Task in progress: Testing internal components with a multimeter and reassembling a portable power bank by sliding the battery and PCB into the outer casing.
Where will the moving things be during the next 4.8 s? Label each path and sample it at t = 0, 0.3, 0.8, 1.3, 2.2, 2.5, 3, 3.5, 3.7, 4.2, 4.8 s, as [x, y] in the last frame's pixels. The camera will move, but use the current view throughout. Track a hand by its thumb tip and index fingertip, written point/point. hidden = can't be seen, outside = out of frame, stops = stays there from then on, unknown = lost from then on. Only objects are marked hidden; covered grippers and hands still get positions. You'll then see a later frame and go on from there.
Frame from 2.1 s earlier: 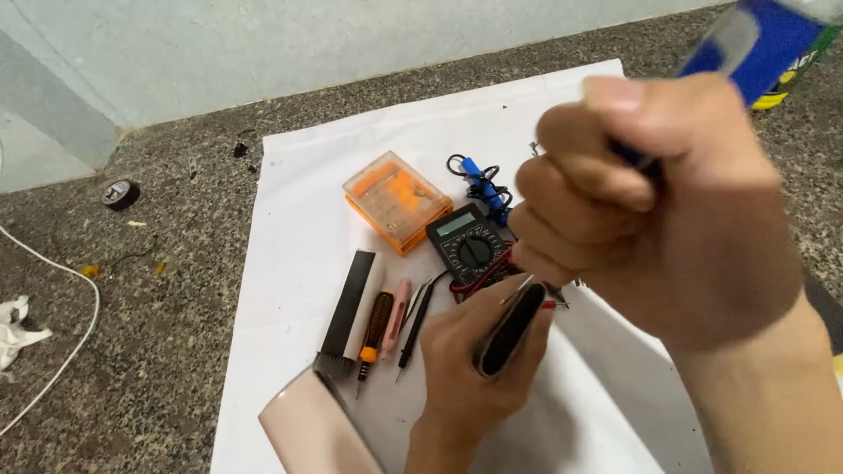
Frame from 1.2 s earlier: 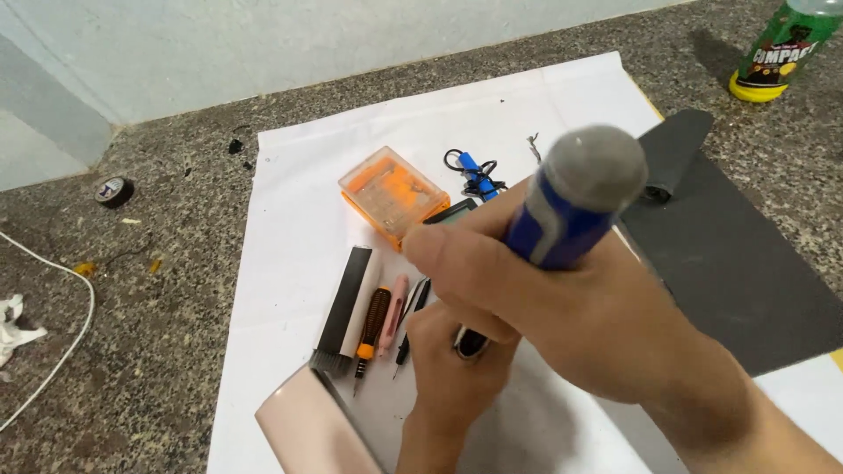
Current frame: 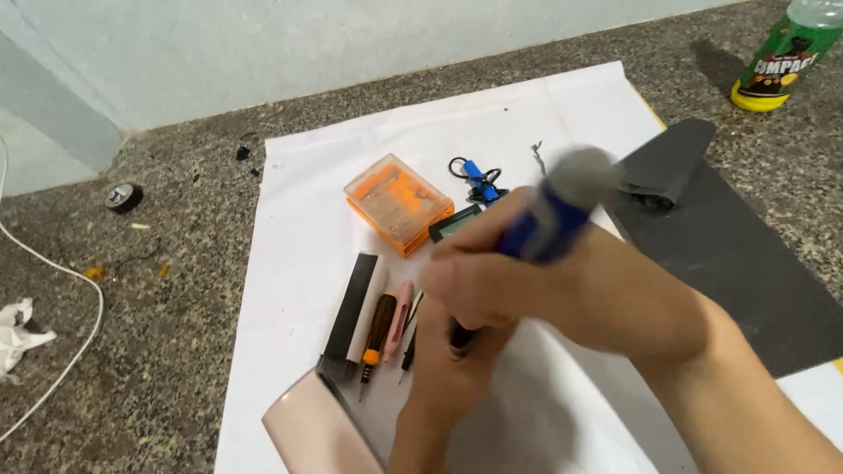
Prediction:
blue and gray screwdriver handle: [547, 221] [532, 203] [699, 213] [575, 334] outside outside outside [744, 446] [785, 335] [761, 241] [743, 227]
gray metal power bank: [460, 338] [465, 335] [510, 326] [472, 354] [456, 275] [476, 289] [462, 307] [469, 325] [499, 336] [544, 362] [556, 377]
thin metal screwdriver shaft: hidden hidden [516, 315] hidden hidden hidden hidden hidden hidden [589, 392] [594, 385]
left hand: [514, 308]/[506, 293] [516, 300]/[522, 314] [544, 308]/[527, 277] [503, 335]/[504, 311] [504, 282]/[488, 261] [512, 311]/[483, 266] [500, 326]/[471, 286] [516, 325]/[476, 305] [517, 354]/[500, 304] [554, 379]/[536, 323] [567, 399]/[545, 331]
right hand: [425, 283]/[447, 336] [420, 260]/[495, 307] [633, 265]/[549, 250] [503, 308]/[565, 363] outside outside outside [733, 457]/[733, 452] [803, 323]/[780, 378] [754, 198]/[763, 288] [731, 186]/[751, 279]

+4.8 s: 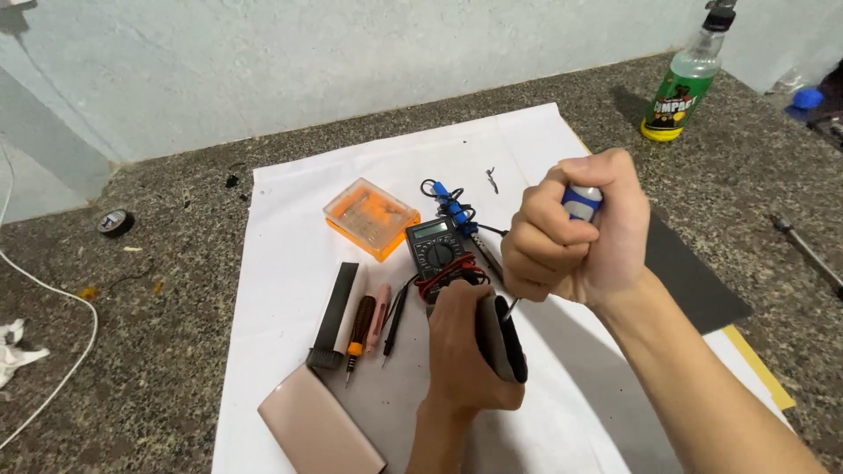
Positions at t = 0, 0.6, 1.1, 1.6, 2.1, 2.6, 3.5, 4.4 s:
blue and gray screwdriver handle: [581, 204] [564, 184] [501, 158] [515, 157] [483, 180] [471, 172] [455, 161] [455, 154]
gray metal power bank: [502, 337] [505, 335] [479, 322] [483, 322] [456, 312] [460, 312] [459, 307] [446, 307]
thin metal screwdriver shaft: [510, 309] [514, 294] [480, 274] [487, 274] [457, 278] [462, 280] hidden hidden
left hand: [512, 355]/[492, 302] [516, 361]/[504, 298] [493, 342]/[480, 286] [499, 338]/[485, 286] [468, 317]/[464, 299] [483, 300]/[461, 301] [494, 310]/[486, 283] [475, 301]/[469, 296]
right hand: [569, 180]/[591, 236] [555, 163]/[582, 211] [490, 138]/[524, 183] [523, 129]/[536, 187] [476, 155]/[505, 215] [469, 185]/[490, 233] [407, 187]/[475, 215] [401, 176]/[457, 211]

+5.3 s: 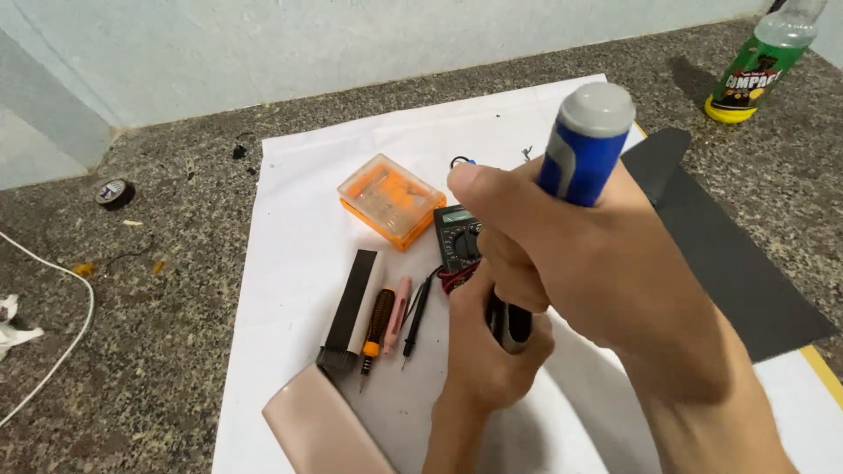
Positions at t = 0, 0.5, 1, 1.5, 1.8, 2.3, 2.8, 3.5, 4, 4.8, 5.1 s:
blue and gray screwdriver handle: [580, 158] [617, 127] [550, 265] [532, 301] [549, 364] [549, 364] [549, 364] [549, 364] [549, 364] [551, 361] [567, 286]
gray metal power bank: [511, 324] [527, 313] [515, 299] [470, 311] [494, 343] [533, 389] [549, 390] [459, 334] [437, 319] [460, 302] [473, 338]
thin metal screwdriver shaft: hidden hidden hidden [413, 232] [457, 235] [524, 239] [536, 269] [563, 309] [575, 318] [549, 303] [588, 252]
left hand: [544, 311]/[522, 308] [558, 312]/[550, 279] [551, 313]/[534, 266] [453, 282]/[474, 257] [469, 303]/[526, 304] [549, 325]/[577, 363] [546, 310]/[592, 345] [353, 270]/[460, 269] [332, 280]/[428, 251] [506, 306]/[454, 260] [398, 271]/[463, 236]
right hand: [456, 176]/[556, 245] [501, 142]/[592, 206] [796, 7]/[809, 83] [517, 316]/[536, 341] [558, 208]/[514, 228] [523, 238]/[518, 270] [544, 231]/[542, 255] [552, 267]/[544, 280] [539, 281]/[539, 301] [502, 320]/[518, 330] [548, 252]/[567, 286]

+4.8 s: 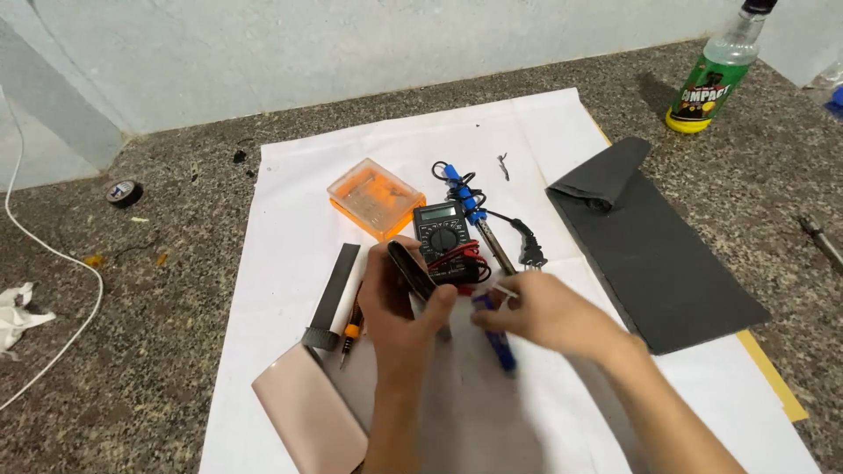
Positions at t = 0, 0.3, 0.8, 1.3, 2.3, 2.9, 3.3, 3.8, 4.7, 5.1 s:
blue and gray screwdriver handle: [494, 332] [504, 268] [511, 271] [512, 273] [419, 267] [420, 266] [426, 267] [435, 266] [401, 266] [406, 266]
gray metal power bank: [416, 280] [435, 318] [435, 334] [461, 339] stops
thin metal screwdriver shaft: [507, 291] [538, 245] [540, 242] [532, 245] [474, 275] [476, 276] [478, 279] [475, 283] [463, 272] [463, 277]
left hand: [459, 287]/[419, 250] [373, 261]/[433, 232] [381, 274]/[377, 253] [530, 298]/[488, 269] [421, 253]/[381, 235] [425, 253]/[371, 234] [433, 254]/[377, 234] [450, 258]/[384, 228] [415, 253]/[352, 243] [423, 251]/[363, 235]
right hand: [465, 306]/[482, 316] [505, 246]/[522, 275] [507, 240]/[521, 270] [495, 257]/[499, 266] [483, 282]/[461, 274] [478, 284]/[461, 274] [480, 281]/[461, 276] [481, 290]/[463, 290] [492, 277]/[473, 281] [487, 271]/[487, 310]

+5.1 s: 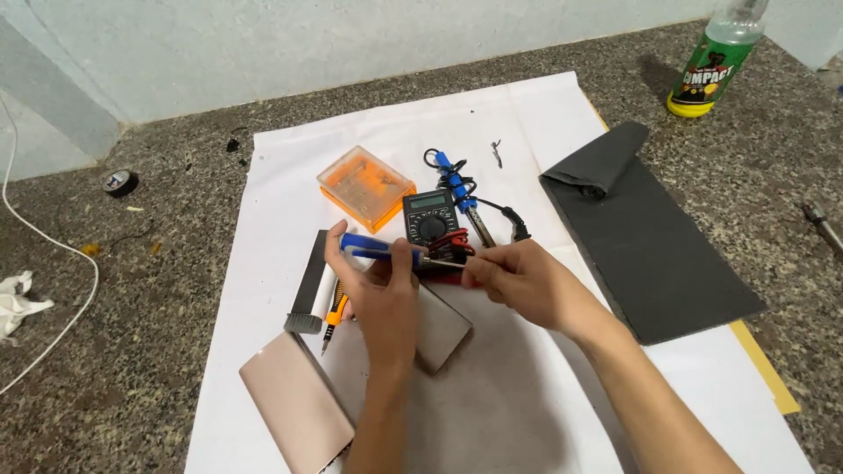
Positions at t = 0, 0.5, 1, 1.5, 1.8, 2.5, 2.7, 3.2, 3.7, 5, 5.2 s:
blue and gray screwdriver handle: [379, 250] [376, 251] [371, 237] [468, 246] [526, 259] [508, 245] [477, 263] [454, 255] [499, 242] [600, 226] [600, 225]
thin metal screwdriver shaft: [448, 263] [442, 263] [440, 250] [491, 303] hidden hidden hidden hidden hidden [536, 274] [537, 275]
left hand: [405, 237]/[346, 221] [405, 245]/[343, 232] [419, 227]/[320, 210] [493, 263]/[478, 245] [525, 278]/[522, 221] [503, 276]/[510, 274] [490, 293]/[489, 287] [500, 295]/[481, 280] [518, 279]/[517, 286] [530, 277]/[545, 287] [529, 280]/[542, 294]
right hand: [472, 258]/[472, 297] [460, 261]/[448, 273] [454, 256]/[445, 267] [507, 207]/[468, 223] [540, 210]/[495, 268] [511, 205]/[506, 250] [475, 218]/[469, 271] [447, 230]/[465, 267] [489, 223]/[503, 264] [616, 197]/[603, 244] [613, 192]/[602, 240]

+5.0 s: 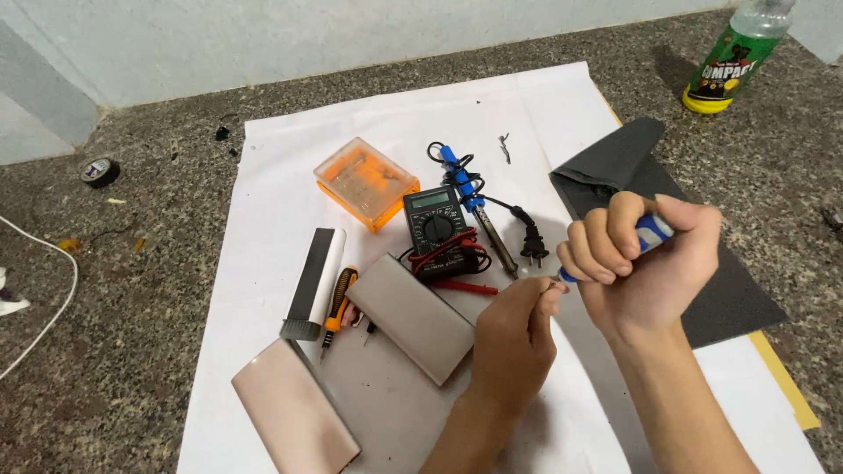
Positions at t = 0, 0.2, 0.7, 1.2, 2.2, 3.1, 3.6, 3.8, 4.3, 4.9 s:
blue and gray screwdriver handle: [635, 241] [634, 239] [619, 240] [573, 236] [592, 240] [572, 233] [611, 206] [629, 210] [630, 215] [636, 219]
left hand: [547, 289]/[562, 298] [546, 291]/[558, 305] [550, 293]/[556, 311] [537, 290]/[544, 306] [540, 290]/[552, 304] [530, 286]/[548, 295] [551, 280]/[554, 281] [562, 285]/[564, 277] [552, 281]/[555, 275] [556, 285]/[566, 291]
right hand: [656, 210]/[637, 260] [651, 204]/[635, 255] [625, 209]/[611, 261] [574, 204]/[569, 264] [602, 205]/[585, 264] [571, 184]/[564, 252] [629, 160]/[614, 213] [650, 162]/[633, 216] [657, 168]/[643, 211] [651, 181]/[627, 241]

